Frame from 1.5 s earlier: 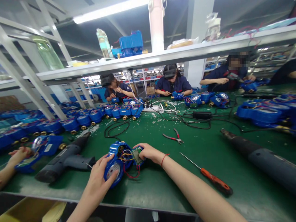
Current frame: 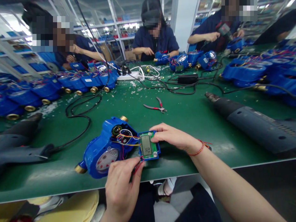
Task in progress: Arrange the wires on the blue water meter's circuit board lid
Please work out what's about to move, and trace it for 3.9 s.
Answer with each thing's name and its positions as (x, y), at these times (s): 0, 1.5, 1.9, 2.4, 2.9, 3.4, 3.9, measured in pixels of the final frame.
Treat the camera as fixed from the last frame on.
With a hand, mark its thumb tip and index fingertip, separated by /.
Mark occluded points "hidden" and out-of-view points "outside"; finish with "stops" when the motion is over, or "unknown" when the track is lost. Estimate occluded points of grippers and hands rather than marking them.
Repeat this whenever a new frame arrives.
blue lid with green LCD circuit board: (149, 146) (139, 146) (141, 145) (142, 146) (142, 143) (139, 143) (136, 141)
left hand: (140, 162)/(142, 161) (134, 166)/(138, 165) (134, 168)/(138, 168) (139, 166)/(137, 172) (136, 169)/(146, 165) (133, 166)/(148, 164) (134, 163)/(147, 160)
right hand: (153, 140)/(152, 142) (150, 147)/(146, 147) (150, 148)/(146, 148) (151, 151)/(151, 149) (150, 145)/(144, 144) (150, 145)/(146, 144) (150, 142)/(146, 142)

